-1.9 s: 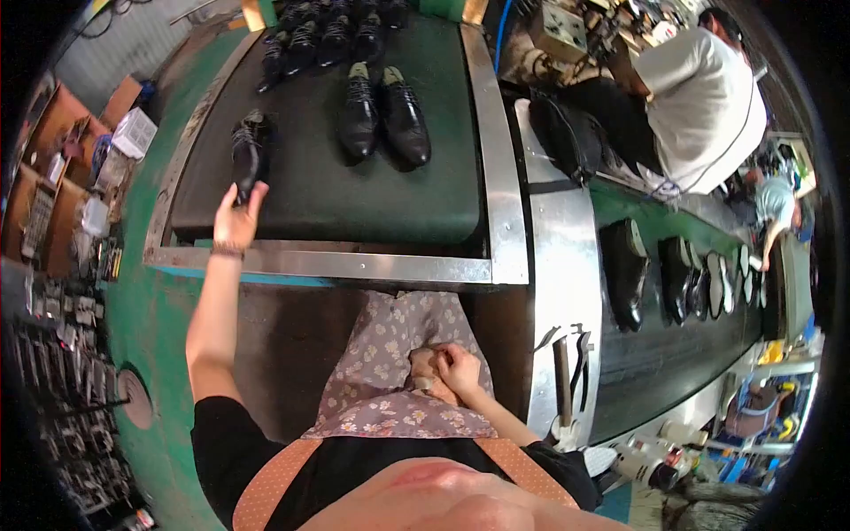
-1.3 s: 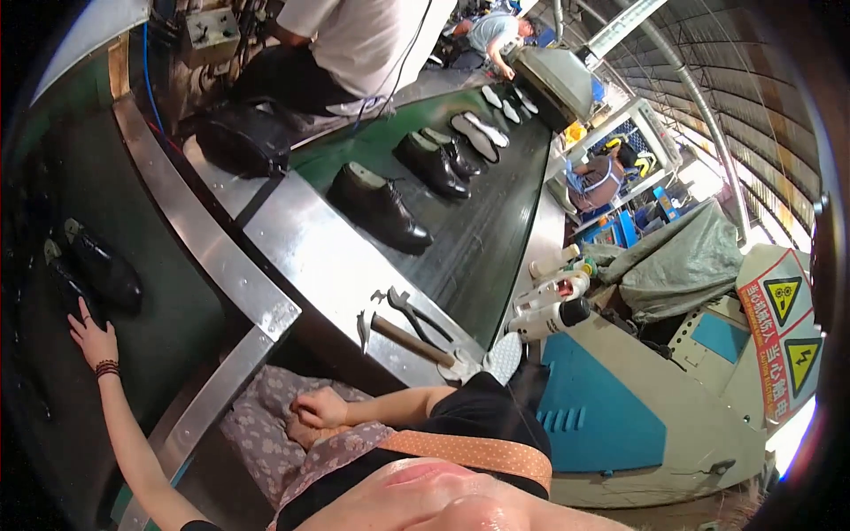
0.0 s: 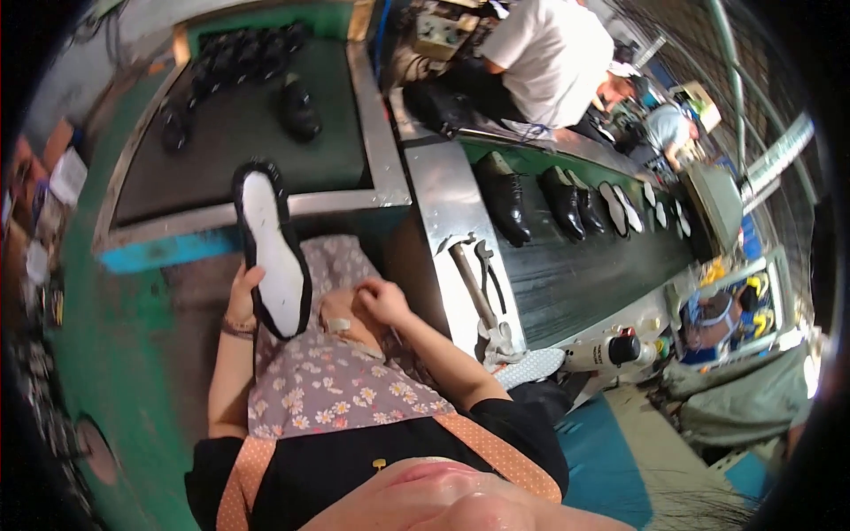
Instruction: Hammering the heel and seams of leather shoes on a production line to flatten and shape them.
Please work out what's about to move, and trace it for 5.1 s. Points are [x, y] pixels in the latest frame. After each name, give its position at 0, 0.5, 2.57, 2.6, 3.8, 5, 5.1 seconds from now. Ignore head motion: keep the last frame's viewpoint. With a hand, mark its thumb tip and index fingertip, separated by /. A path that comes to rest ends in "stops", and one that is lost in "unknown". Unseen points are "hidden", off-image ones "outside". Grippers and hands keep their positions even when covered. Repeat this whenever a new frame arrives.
black leather lace-up shoe: [272, 250] [257, 252] [308, 263] [309, 261] [320, 261] [320, 265] [324, 266]
claw hammer with wooden handle: [469, 279] [462, 268] [363, 285] [366, 284] [334, 295] [338, 266] [332, 257]
left hand: [257, 271]/[266, 251] [266, 300]/[251, 245] [310, 310]/[293, 257] [310, 309]/[292, 255] [313, 327]/[302, 274] [300, 297]/[294, 264] [305, 298]/[296, 267]
right hand: [362, 293]/[360, 289] [467, 289]/[476, 276] [380, 313]/[368, 287] [381, 311]/[371, 283] [360, 322]/[340, 301] [360, 300]/[345, 274] [355, 290]/[343, 261]

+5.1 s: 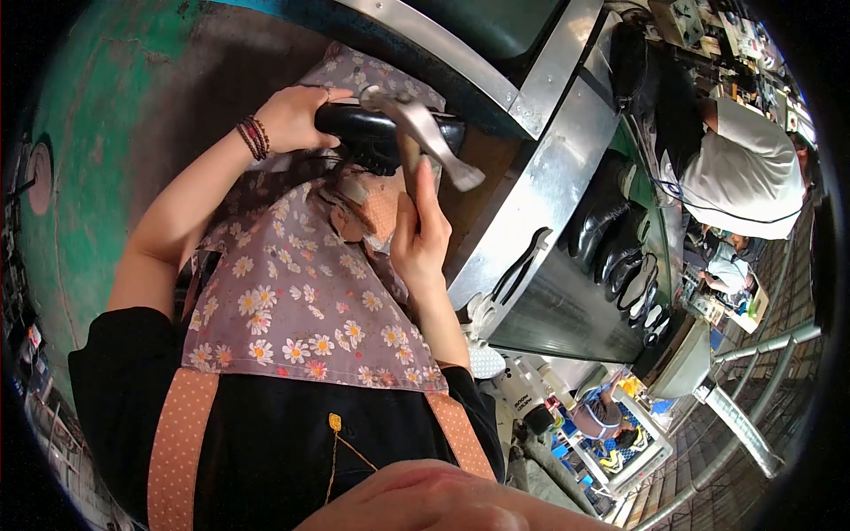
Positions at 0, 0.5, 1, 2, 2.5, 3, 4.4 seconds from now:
black leather lace-up shoe: [388, 134] [393, 134] [388, 128] [388, 119] [341, 3] hidden hidden
black leather lace-up shoe: hidden hidden hidden outside outside outside [360, 48]
claw hammer with wooden handle: [413, 153] [363, 128] [412, 144] [475, 162] [421, 176] [392, 163] [392, 149]
left hand: [333, 141]/[350, 95] [331, 144]/[337, 101] [334, 134]/[344, 92] [332, 121]/[348, 90] [270, 30]/[306, 28] outside [250, 45]/[280, 7]
right hand: [403, 198]/[420, 161] [390, 188]/[379, 141] [411, 191]/[424, 155] [461, 195]/[488, 171] [402, 206]/[424, 185] [385, 200]/[397, 180] [378, 186]/[387, 166]

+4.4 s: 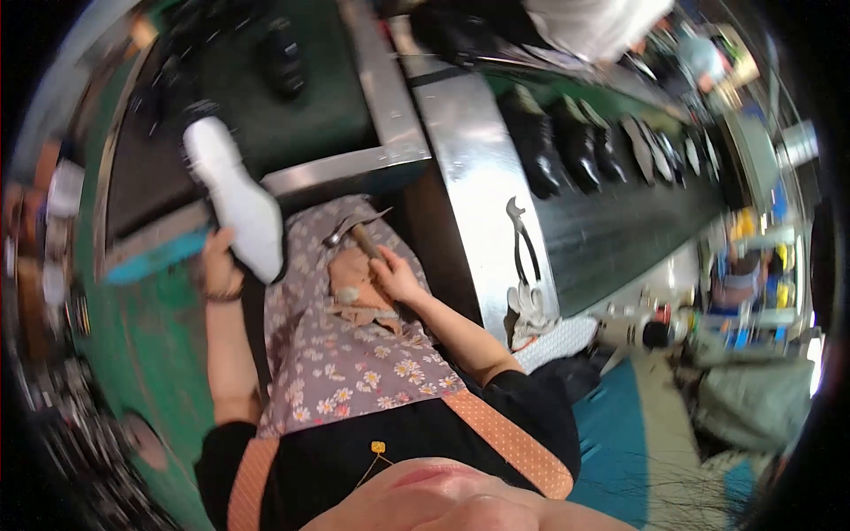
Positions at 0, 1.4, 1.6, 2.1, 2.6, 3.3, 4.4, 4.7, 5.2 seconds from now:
black leather lace-up shoe: [236, 196] [310, 250] [308, 249] [310, 248] [313, 248] [318, 251] [331, 239] stops
claw hammer with wooden handle: [361, 236] [362, 249] [351, 267] [340, 275] [348, 268] [390, 224] [321, 245] [324, 254] [373, 219]
left hand: [228, 232]/[230, 210] [320, 292]/[301, 236] [321, 291]/[302, 234] [319, 301]/[304, 239] [319, 300]/[304, 240] [306, 265]/[303, 239] [320, 277]/[306, 243] [320, 279]/[309, 242] [312, 271]/[305, 235]
right hand: [372, 263]/[370, 248] [380, 284]/[366, 254] [385, 292]/[364, 268] [365, 294]/[342, 271] [381, 291]/[360, 267] [406, 262]/[402, 227] [363, 267]/[336, 240] [359, 270]/[332, 250] [392, 249]/[380, 219]

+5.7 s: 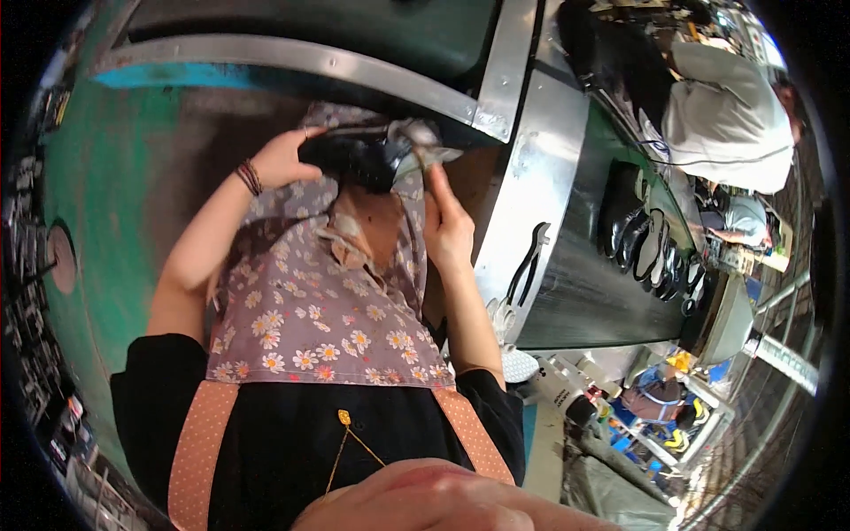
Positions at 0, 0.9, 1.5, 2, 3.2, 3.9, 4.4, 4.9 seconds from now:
black leather lace-up shoe: [368, 153] [351, 64] outside stops
claw hammer with wooden handle: [424, 155] [418, 182] [389, 168] [394, 165] [397, 166] [409, 172] [408, 178] [403, 182]
left hand: [315, 173]/[327, 132] [295, 89]/[329, 87] outside unknown
right hand: [433, 195]/[443, 164] [404, 211]/[416, 196] [391, 199]/[399, 188] [390, 196]/[398, 184] [386, 194]/[394, 182] [401, 205]/[408, 196] [400, 209]/[406, 199] [398, 214]/[400, 205]

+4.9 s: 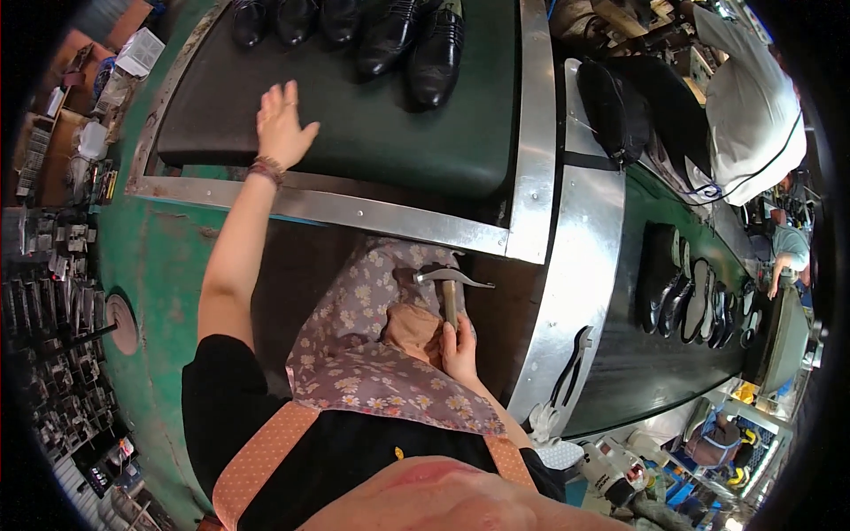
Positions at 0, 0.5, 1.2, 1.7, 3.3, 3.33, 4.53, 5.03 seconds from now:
black leather lace-up shoe: [388, 35] [388, 35] [313, 145] [355, 283] [395, 303] [394, 302] [401, 298] [388, 319]
claw hammer with wooden handle: [449, 295] [446, 296] [448, 278] [456, 291] [452, 340] [439, 343] [453, 333] [496, 329]
left hand: [312, 124]/[290, 81] [382, 55]/[398, 30] [294, 203]/[282, 136] [351, 305]/[338, 241] [368, 336]/[370, 262] [367, 337]/[370, 264] [371, 330]/[370, 260] [361, 311]/[374, 277]
right hand: [447, 327]/[448, 315] [442, 326]/[443, 318] [443, 310]/[441, 304] [446, 322]/[447, 309] [444, 367]/[443, 351] [442, 369]/[439, 356] [454, 365]/[458, 345] [480, 358]/[501, 342]

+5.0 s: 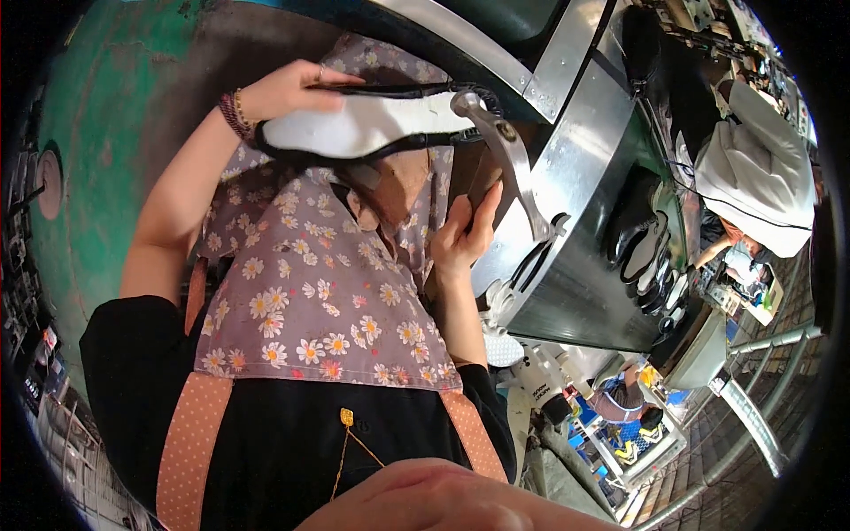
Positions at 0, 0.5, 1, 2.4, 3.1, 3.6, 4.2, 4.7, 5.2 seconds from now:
black leather lace-up shoe: [373, 122] [391, 103] [397, 104] [390, 100] [395, 100] [398, 98] [386, 101] [387, 100] [377, 86]
claw hammer with wooden handle: [494, 167] [445, 127] [405, 119] [475, 131] [433, 119] [385, 103] [418, 110] [452, 134] [427, 107]
left hand: [337, 114]/[359, 86] [337, 117]/[360, 66] [337, 118]/[362, 68] [322, 112]/[358, 67] [331, 107]/[365, 64] [333, 112]/[355, 74] [335, 113]/[336, 68] [330, 116]/[343, 68] [318, 108]/[333, 66]
right hand: [465, 199]/[501, 181] [433, 171]/[446, 134] [414, 173]/[415, 132] [454, 167]/[475, 136] [430, 166]/[441, 131] [405, 154]/[399, 116] [426, 160]/[435, 122] [437, 172]/[459, 145] [417, 155]/[439, 127]

